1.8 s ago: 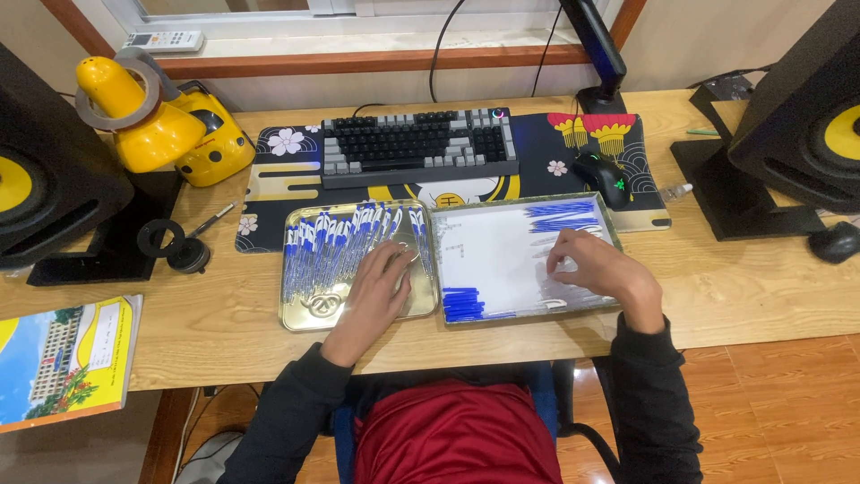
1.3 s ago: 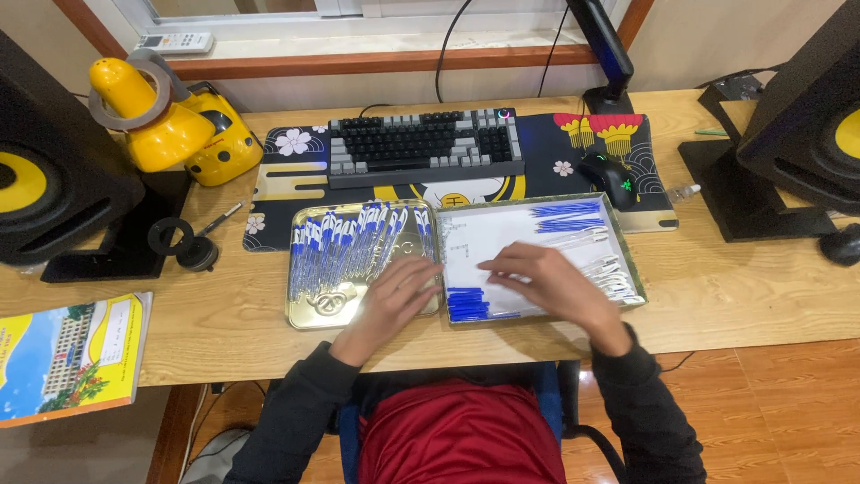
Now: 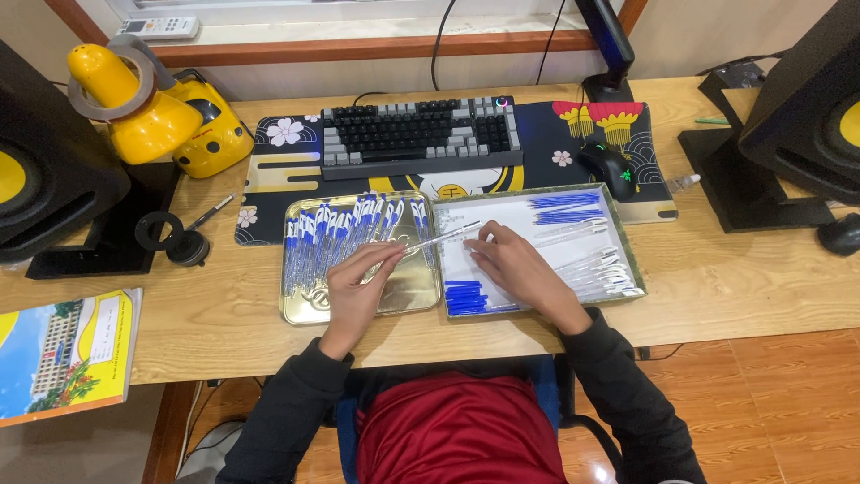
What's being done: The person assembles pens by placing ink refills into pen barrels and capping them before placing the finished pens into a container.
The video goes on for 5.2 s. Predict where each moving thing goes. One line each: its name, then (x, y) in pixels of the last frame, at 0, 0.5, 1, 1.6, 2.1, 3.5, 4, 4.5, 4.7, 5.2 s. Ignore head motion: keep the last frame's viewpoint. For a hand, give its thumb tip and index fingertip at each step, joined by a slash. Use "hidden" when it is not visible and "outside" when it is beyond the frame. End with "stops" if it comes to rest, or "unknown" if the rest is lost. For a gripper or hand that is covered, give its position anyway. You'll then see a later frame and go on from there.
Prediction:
clear pen barrel with white clip: (427, 243) (428, 244) (433, 245) (432, 249) (439, 251) (449, 247) (439, 237) (423, 239) stops
left hand: (400, 257)/(405, 251) (399, 257)/(406, 251) (401, 257)/(406, 250) (399, 256)/(406, 251) (411, 259)/(420, 254) (430, 268)/(439, 246) (410, 248)/(419, 239) (394, 249)/(404, 239) stops
right hand: (475, 259)/(469, 246) (484, 257)/(474, 250) (497, 237)/(489, 229) (498, 236)/(487, 229) (489, 248)/(480, 236) (503, 232)/(496, 222) (509, 221)/(492, 227) (521, 236)/(515, 230) (545, 228)/(539, 219) (556, 221)/(551, 215)

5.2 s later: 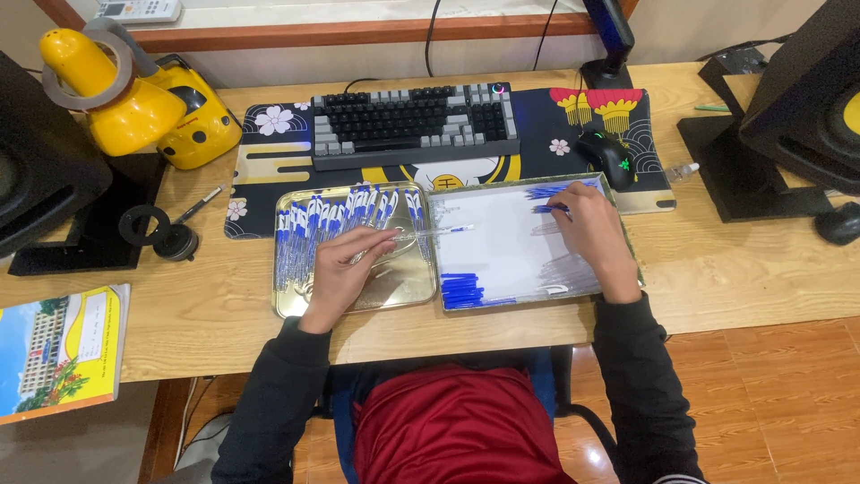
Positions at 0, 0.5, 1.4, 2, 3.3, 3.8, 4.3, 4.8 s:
thin blue ink refill: (554, 208) (552, 203) (467, 237) (429, 237) (416, 231) (419, 234) (422, 242) (420, 235)
right hand: (555, 213)/(550, 207) (548, 203)/(537, 197) (504, 238)/(488, 240) (459, 277)/(448, 263) (501, 226)/(497, 217) (495, 227)/(491, 220) stops

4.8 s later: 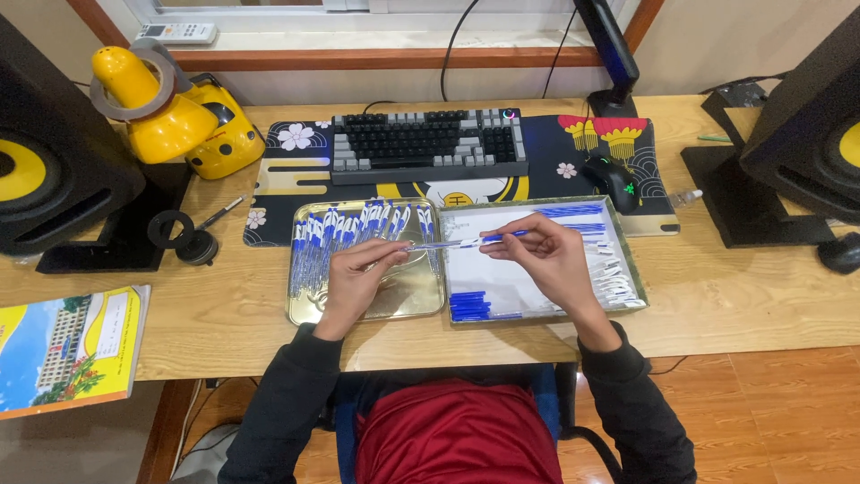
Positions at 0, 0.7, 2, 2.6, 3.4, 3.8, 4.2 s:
clear pen barrel with white clip: (435, 246) (446, 244) (445, 258) (446, 272) (452, 264) (448, 276) (448, 268)
thin blue ink refill: (433, 246) (443, 244) (441, 256) (439, 268) stops
blue plastic pen plunger cap: (503, 237) (511, 233) (494, 261) (465, 279) (484, 262) (472, 284) (475, 268)
left hand: (404, 253)/(410, 244) (409, 254)/(415, 247) (409, 256)/(418, 249) (417, 265)/(426, 259) (421, 270)/(431, 264) stops
right hand: (501, 239)/(495, 232) (513, 234)/(506, 229) (502, 268)/(480, 257) (488, 288)/(463, 273) (467, 270)/(458, 258) (479, 274)/(452, 275) (478, 271)/(458, 264)

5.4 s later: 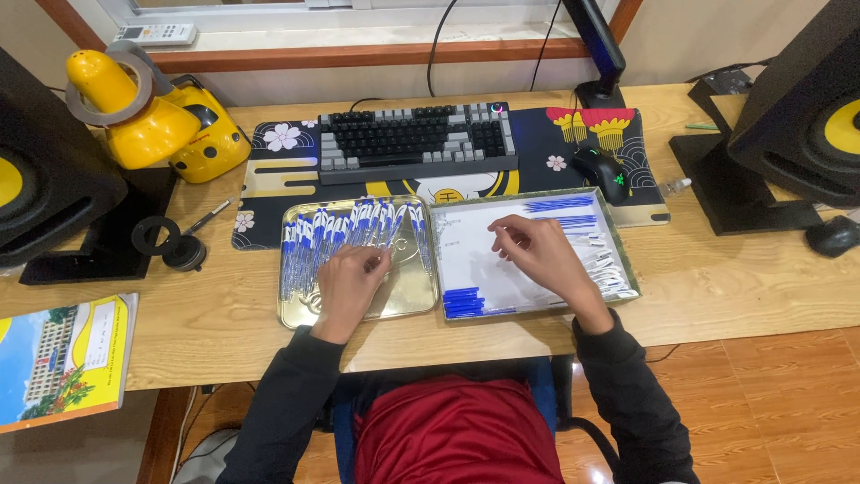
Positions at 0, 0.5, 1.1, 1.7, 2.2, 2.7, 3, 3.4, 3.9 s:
clear pen barrel with white clip: hidden hidden hidden (566, 259) (517, 248) (436, 265) (433, 256) (430, 241) (425, 243)
left hand: (388, 254)/(384, 259) (399, 258)/(400, 253) (404, 263)/(406, 243) (399, 260)/(407, 248) (413, 271)/(422, 251) (414, 280)/(428, 267) (404, 269)/(415, 260) (389, 252)/(398, 244) (386, 251)/(394, 243)
right hand: (497, 234)/(489, 229) (515, 246)/(509, 233) (549, 278)/(541, 266) (563, 272)/(557, 266) (498, 250)/(487, 245) (446, 268)/(438, 264) (466, 234)/(460, 233) (465, 257)/(454, 247) (484, 237)/(479, 228)

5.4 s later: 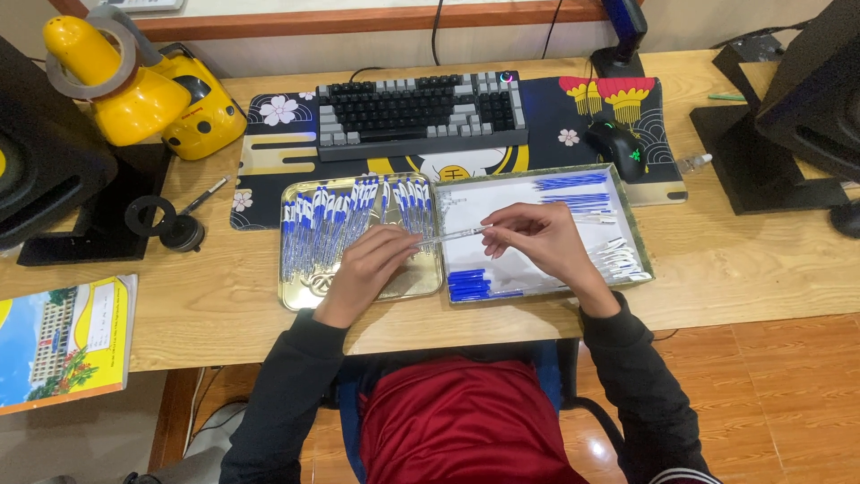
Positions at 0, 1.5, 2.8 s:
clear pen barrel with white clip: (443, 238) (434, 223) (435, 224)
right hand: (487, 235)/(481, 225) (562, 186)/(560, 178) (533, 262)/(538, 256)

